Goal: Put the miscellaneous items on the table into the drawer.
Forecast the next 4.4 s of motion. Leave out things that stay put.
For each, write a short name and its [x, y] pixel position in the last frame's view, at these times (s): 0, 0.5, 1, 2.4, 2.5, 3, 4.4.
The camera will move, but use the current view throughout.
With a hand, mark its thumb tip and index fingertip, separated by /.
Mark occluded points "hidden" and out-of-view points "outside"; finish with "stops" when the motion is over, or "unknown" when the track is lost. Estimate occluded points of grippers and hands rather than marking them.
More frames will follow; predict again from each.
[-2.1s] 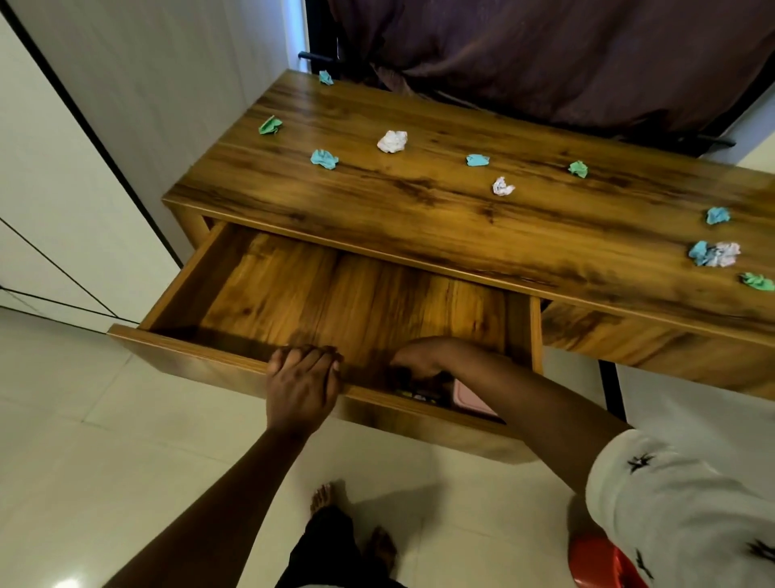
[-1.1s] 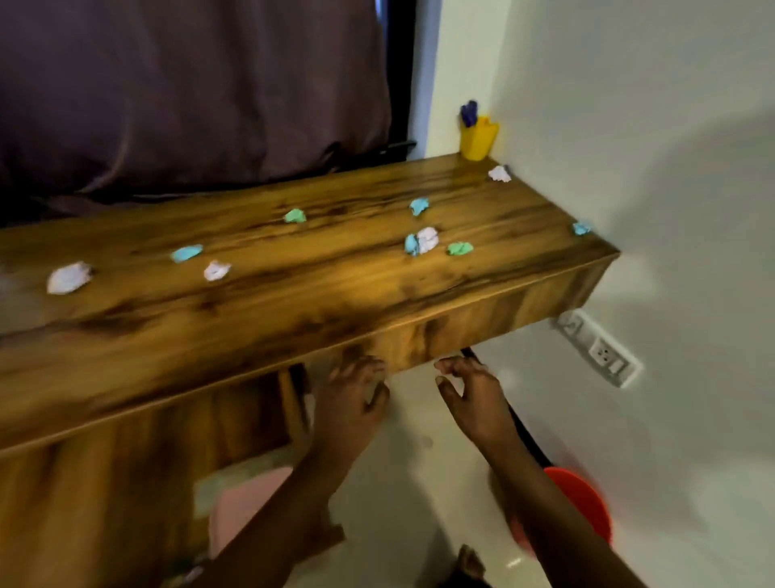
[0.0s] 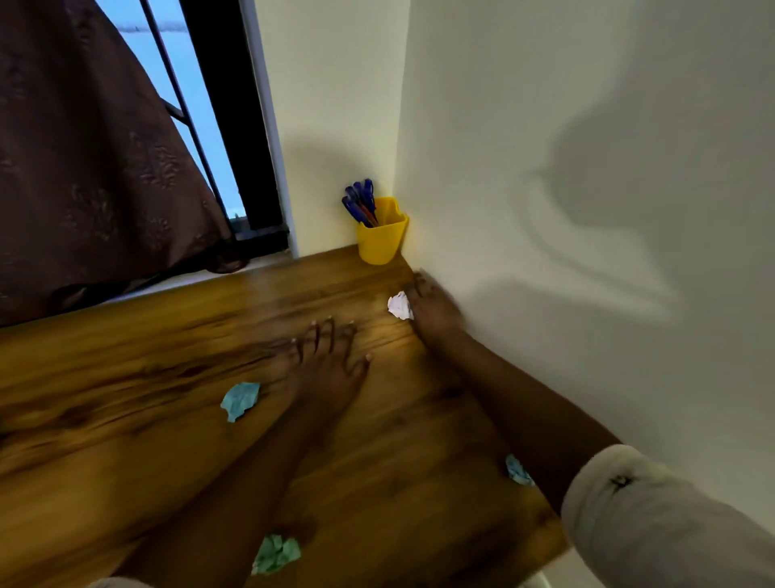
small dark blue item: hidden [416, 410] outside hidden hidden hidden hidden
left hand: [366, 352]/[349, 319] [359, 396]/[351, 373] outside unknown
right hand: [411, 305]/[410, 282] [417, 429]/[417, 396] outside unknown

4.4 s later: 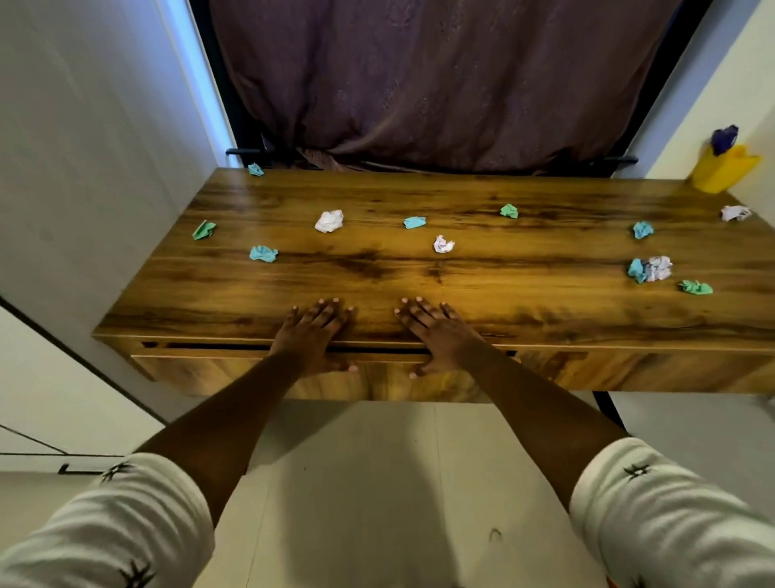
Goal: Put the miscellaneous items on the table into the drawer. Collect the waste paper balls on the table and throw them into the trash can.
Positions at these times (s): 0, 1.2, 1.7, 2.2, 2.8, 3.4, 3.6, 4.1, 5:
blue paper ball: [256, 170] [256, 170] [256, 170] [256, 170] [256, 170] [256, 170] [256, 170] [256, 170] [211, 200]
left hand: [355, 367]/[348, 303] [348, 349]/[357, 301] [347, 351]/[357, 298] [290, 307]/[284, 293] [212, 268]/[192, 255] [179, 230]/[185, 228] [175, 202]/[198, 200] [188, 208]/[193, 197] [184, 189]/[209, 191]
right hand: [409, 375]/[399, 308] [407, 353]/[399, 308] [405, 353]/[399, 304] [369, 305]/[377, 307] [225, 229]/[207, 218] [202, 224]/[199, 217] [187, 224]/[181, 222] [251, 186]/[258, 174] [218, 209]/[215, 199]

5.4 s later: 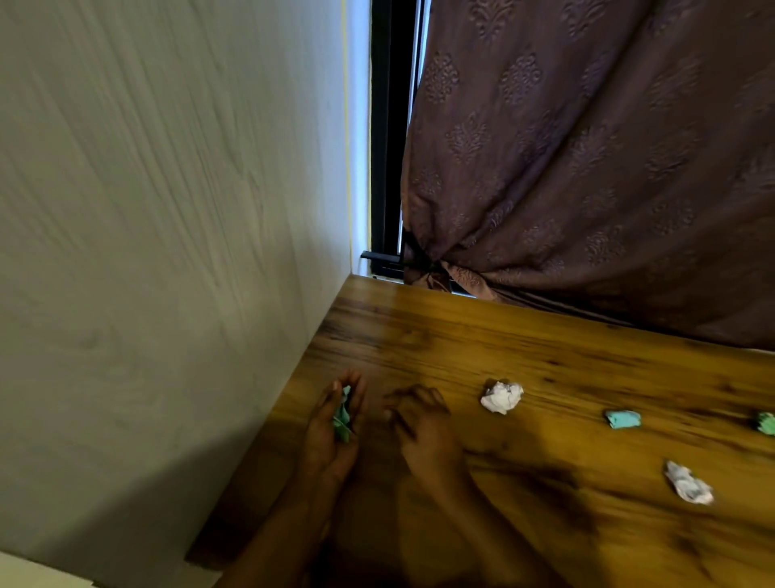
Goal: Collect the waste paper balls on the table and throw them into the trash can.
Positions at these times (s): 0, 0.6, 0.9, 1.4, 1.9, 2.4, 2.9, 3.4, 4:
green paper ball: [341, 428] [379, 441] [415, 445] [476, 452] hidden hidden hidden hidden hidden
blue paper ball: [345, 405] [384, 423] [436, 419] [482, 439] hidden hidden hidden hidden hidden
blue paper ball: [421, 432] [424, 411] [446, 415] [478, 421] [603, 478] [614, 485] [663, 505] [642, 515] [742, 580]
large white paper ball: [501, 396] [501, 396] [501, 396] [509, 406] [604, 451] [617, 464] [666, 484] [647, 496] [745, 568]
flat blue paper ball: [624, 419] [624, 419] [624, 419] [624, 419] [624, 419] [618, 411] [651, 454] [639, 469] hidden
small white paper ball: [689, 483] [689, 483] [689, 483] [689, 483] [689, 483] [689, 483] [701, 473] [713, 463] [753, 544]
left hand: [348, 395]/[356, 374] [380, 398]/[390, 392] [434, 403]/[444, 396] [466, 402]/[479, 390] [602, 422]/[591, 412] [603, 436]/[609, 416] [679, 452]/[636, 427] [638, 459]/[636, 440] [744, 512]/[739, 491]
right hand: [390, 410]/[380, 398] [421, 414]/[426, 397] [434, 445]/[421, 448] [524, 412]/[508, 387] [619, 459]/[608, 446] [634, 417]/[619, 397] [697, 461]/[675, 447] [712, 472]/[706, 440] outside/[765, 515]

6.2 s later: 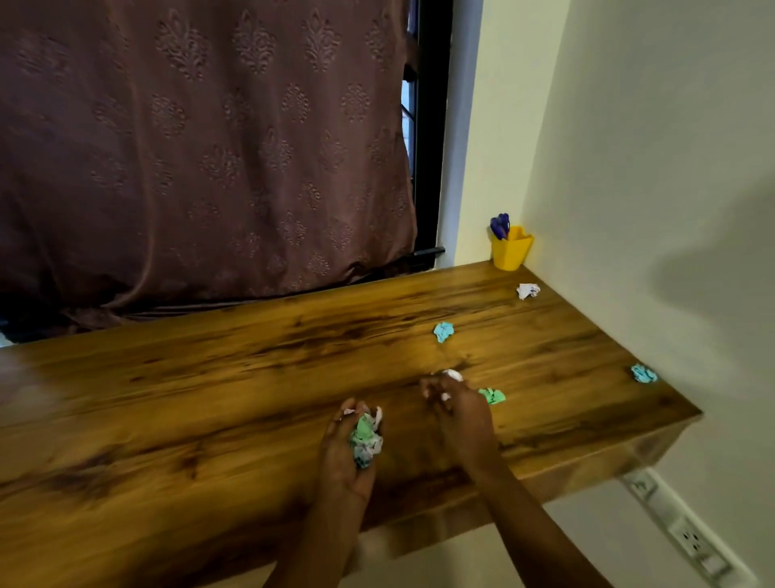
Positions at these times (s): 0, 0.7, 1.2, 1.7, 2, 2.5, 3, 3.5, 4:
large white paper ball: [368, 449] [419, 415] [446, 399] [412, 384] [413, 365] [404, 358] [403, 335] [432, 333] hidden
small white paper ball: [375, 418] [412, 389] hidden hidden hidden hidden hidden hidden hidden
green paper ball: [364, 429] [401, 410] [426, 397] [396, 381] [395, 365] [393, 357] [392, 336] [419, 333] [599, 424]
blue paper ball: hidden [433, 349] [432, 366] [402, 351] [403, 332] [398, 325] [399, 304] [427, 298] hidden
white paper ball: [452, 377] [452, 377] [448, 375] [443, 374] [428, 323] [415, 342] [414, 318] [436, 313] hidden
blue paper ball: [443, 331] [443, 331] [443, 331] [443, 331] [443, 331] [443, 331] [439, 329] [447, 308] [616, 388]
left hand: [369, 406]/[364, 392] [412, 374]/[398, 372] [445, 372]/[428, 354] [413, 353]/[398, 349] [407, 340]/[402, 330] [402, 331]/[404, 329] [399, 314]/[398, 308] [431, 309]/[432, 303] [622, 397]/[620, 394]
right hand: [431, 396]/[421, 381] [429, 352]/[428, 340] [433, 365]/[420, 362] [443, 373]/[437, 359] [426, 327]/[435, 318] [420, 338]/[414, 335] [441, 333]/[438, 322] [440, 304]/[435, 297] [635, 386]/[623, 377]

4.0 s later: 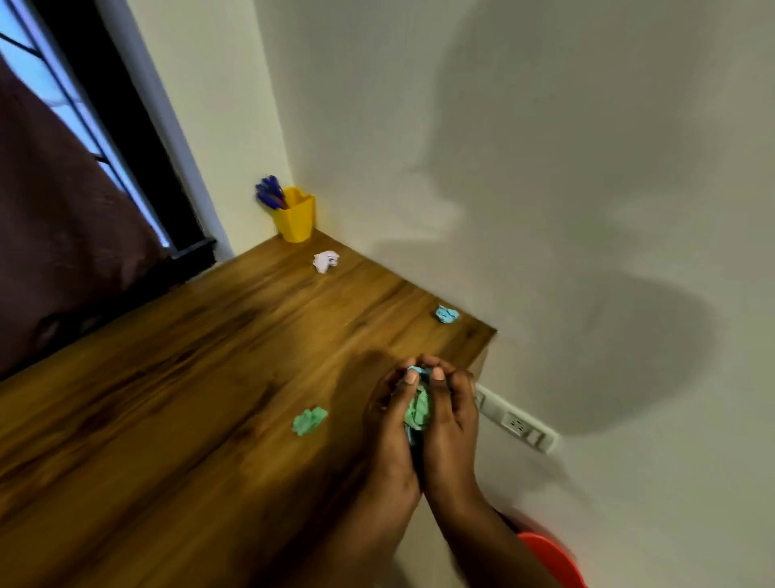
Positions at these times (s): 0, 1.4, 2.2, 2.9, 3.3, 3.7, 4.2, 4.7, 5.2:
green paper ball: [309, 421] [309, 421] [275, 395] [294, 350] [301, 355] [317, 379] [341, 416] [501, 540] hidden
white paper ball: [325, 261] [325, 261] [325, 261] [318, 260] [319, 282] [318, 346] [342, 397] [532, 542] hidden
blue paper ball: [447, 314] [447, 314] [447, 314] [447, 314] [447, 314] [447, 314] [481, 402] [528, 523] hidden
left hand: [426, 380]/[426, 371] [428, 448]/[438, 435] [267, 361]/[281, 345] [267, 310]/[288, 302] [271, 318]/[292, 305] [316, 317]/[327, 309] [332, 368]/[340, 350] [525, 504]/[528, 497] [582, 560]/[589, 587]
right hand: [433, 368]/[420, 359] [473, 456]/[461, 447] [276, 408]/[266, 403] [327, 267]/[320, 254] [324, 283]/[326, 277] [326, 341]/[314, 343] [437, 337]/[431, 325] [547, 535]/[543, 514] outside

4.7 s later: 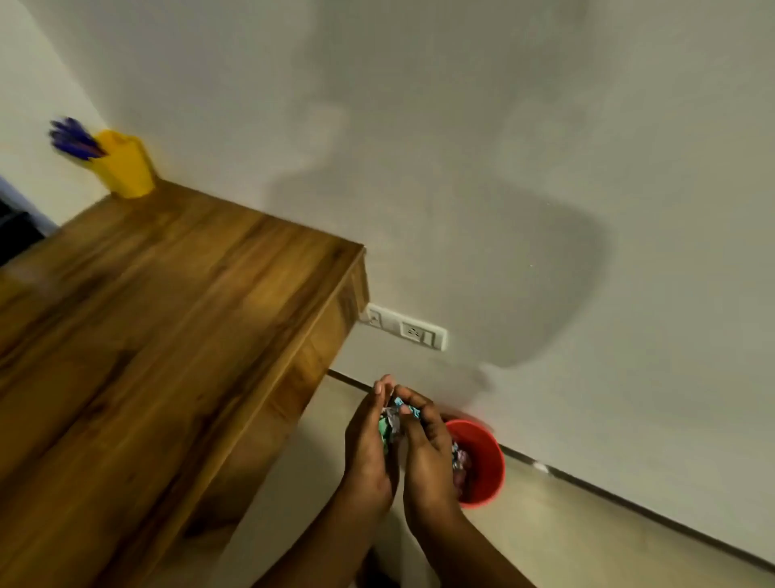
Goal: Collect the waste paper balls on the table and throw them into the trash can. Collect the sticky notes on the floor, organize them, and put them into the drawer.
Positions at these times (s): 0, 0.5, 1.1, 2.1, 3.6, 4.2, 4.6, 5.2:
left hand: [387, 390]/[400, 386] [473, 425]/[486, 444] [529, 508]/[534, 498] outside outside outside outside outside
right hand: [399, 409]/[392, 392] [513, 445]/[501, 442] [542, 538]/[532, 523] outside outside outside outside outside

